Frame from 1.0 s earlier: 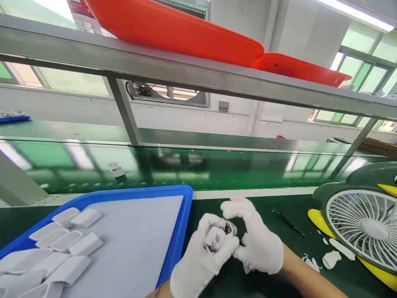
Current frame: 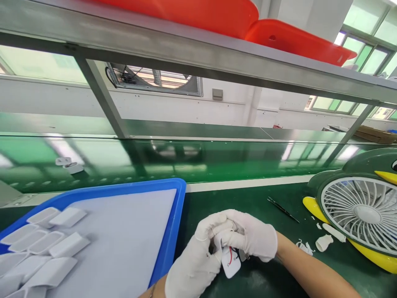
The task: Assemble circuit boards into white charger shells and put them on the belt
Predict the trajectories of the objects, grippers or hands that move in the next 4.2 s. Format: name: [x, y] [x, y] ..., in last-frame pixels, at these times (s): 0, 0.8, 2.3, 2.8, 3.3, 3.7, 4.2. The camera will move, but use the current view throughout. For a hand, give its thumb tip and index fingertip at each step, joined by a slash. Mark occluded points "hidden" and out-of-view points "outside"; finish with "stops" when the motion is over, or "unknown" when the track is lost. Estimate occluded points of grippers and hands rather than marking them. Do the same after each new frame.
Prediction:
white charger shell: [222, 238] [223, 251] [255, 166] [253, 176] stops
circuit board with wired plug cap: [228, 245] [230, 246] [254, 165] [251, 174] stops
white charger shell: [68, 217] [68, 217] hidden hidden [182, 204] [227, 218] [223, 211]
circuit board with wired plug cap: [243, 255] [243, 255] [243, 255] [243, 255] [250, 208] [253, 201] [245, 195]

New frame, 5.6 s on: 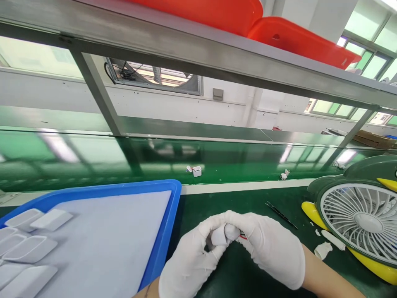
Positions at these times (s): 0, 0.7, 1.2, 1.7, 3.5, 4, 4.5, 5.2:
white charger shell: [219, 236] [217, 238] [213, 232] [215, 229] [184, 167] stops
circuit board with wired plug cap: [232, 233] [227, 228] [217, 221] [219, 220] [184, 164] stops
white charger shell: [51, 219] [51, 219] [51, 219] [51, 219] hidden [120, 175] [226, 222] [206, 209]
circuit board with wired plug cap: [283, 175] [283, 175] [283, 175] [283, 175] hidden [316, 145] [260, 166] [211, 201]
left hand: [224, 235]/[231, 219] [227, 234]/[227, 223] [231, 227]/[213, 229] [228, 231]/[216, 215] [110, 180]/[108, 172] [149, 162]/[148, 162] [227, 225]/[233, 205] [218, 215]/[221, 198]
right hand: [237, 236]/[229, 247] [239, 241]/[239, 189] [215, 238]/[221, 218] [220, 240]/[229, 209] unknown

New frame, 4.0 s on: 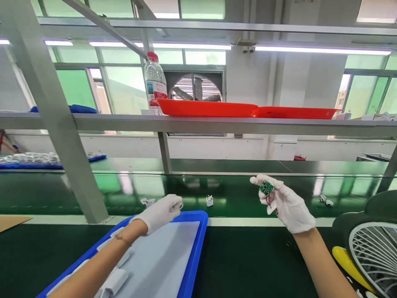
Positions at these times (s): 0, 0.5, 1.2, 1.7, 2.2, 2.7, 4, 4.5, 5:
white charger shell: [177, 204] [240, 243] [223, 231] [225, 234] [229, 233] [206, 223] [225, 194] [211, 197] [211, 197]
circuit board with wired plug cap: [267, 188] [258, 197] [213, 203] [220, 209] [225, 210] [202, 213] [224, 193] [211, 195] [211, 195]
white charger shell: hidden [121, 234] [121, 234] [121, 234] [121, 234] [121, 234] [121, 234] [133, 217] [145, 200]
circuit board with wired plug cap: [326, 200] [326, 200] [326, 200] [326, 200] [326, 200] [326, 200] [326, 200] [249, 199] [246, 197]
left hand: [191, 195]/[190, 196] [243, 256]/[248, 236] [236, 246]/[238, 230] [234, 251]/[238, 238] [236, 256]/[244, 242] [229, 231]/[221, 235] [180, 208]/[181, 206] unknown
right hand: [274, 182]/[259, 179] [261, 210]/[254, 192] [235, 233]/[218, 228] [231, 225]/[226, 259] [240, 249]/[224, 218] [225, 249]/[226, 227] [235, 202]/[237, 197] [252, 196]/[252, 193] [249, 197]/[246, 192]

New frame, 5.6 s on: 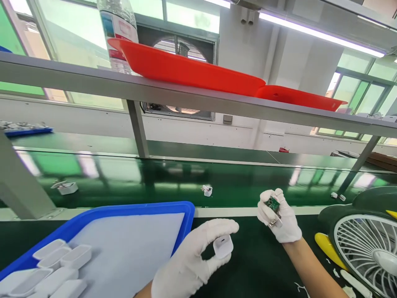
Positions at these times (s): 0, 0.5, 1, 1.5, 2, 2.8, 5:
white charger shell: [223, 246] [216, 239] [224, 239] [220, 242] [219, 242] hidden [231, 196]
circuit board with wired plug cap: [273, 204] [262, 225] [247, 228] [228, 248] [228, 248] [237, 249] [232, 193]
left hand: [227, 249]/[235, 229] [233, 237]/[223, 237] [228, 246]/[230, 225] [228, 244]/[230, 231] [224, 244]/[229, 230] unknown
right hand: [276, 189]/[265, 200] [260, 196]/[239, 207] [243, 239]/[239, 214] [241, 245]/[221, 228] [236, 248]/[231, 255] [236, 253]/[226, 225] [256, 188]/[257, 185]

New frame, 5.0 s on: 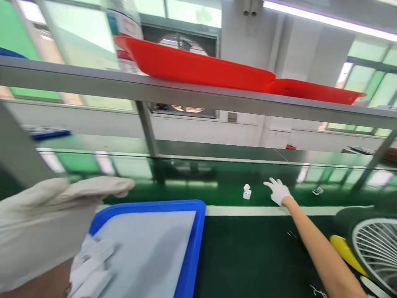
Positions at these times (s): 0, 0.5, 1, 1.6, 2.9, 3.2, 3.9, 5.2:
white charger shell: hidden [76, 249] [185, 213] [233, 251] [236, 250] [241, 248] [227, 244] [209, 197]
circuit board with wired plug cap: hidden [258, 186] [253, 197] [259, 241] hidden [256, 249] [228, 231] [209, 194]
circuit board with wired plug cap: [318, 191] [318, 191] [318, 191] [318, 191] [318, 191] [318, 191] [318, 191] [233, 191]
right hand: [265, 188]/[266, 184] [258, 178]/[254, 177] [253, 204]/[247, 186] [259, 234]/[250, 223] unknown

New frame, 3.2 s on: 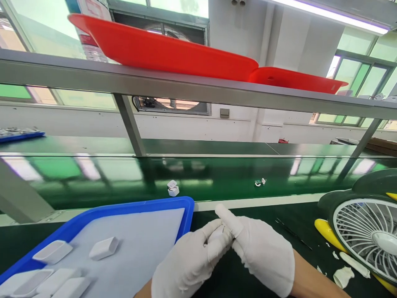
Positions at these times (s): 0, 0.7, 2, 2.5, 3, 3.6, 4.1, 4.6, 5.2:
white charger shell: [220, 236] [207, 233] [190, 190] stops
circuit board with wired plug cap: [231, 234] [208, 221] [190, 187] stops
white charger shell: [104, 248] [104, 248] hidden [231, 251] [233, 264] [219, 265] [221, 253] [222, 261] [222, 265]
circuit board with wired plug cap: [259, 183] [259, 183] [223, 185] [246, 200] [258, 241] [255, 246] [238, 234] [232, 243] [233, 244]
left hand: [223, 239]/[229, 239] [220, 215]/[205, 229] unknown
right hand: [230, 243]/[213, 205] [210, 248]/[213, 226] [219, 183]/[219, 180] [249, 191]/[240, 195] [256, 233]/[250, 218] [256, 236]/[245, 229] [237, 245]/[237, 226] [238, 259]/[237, 230] [235, 267]/[233, 230]

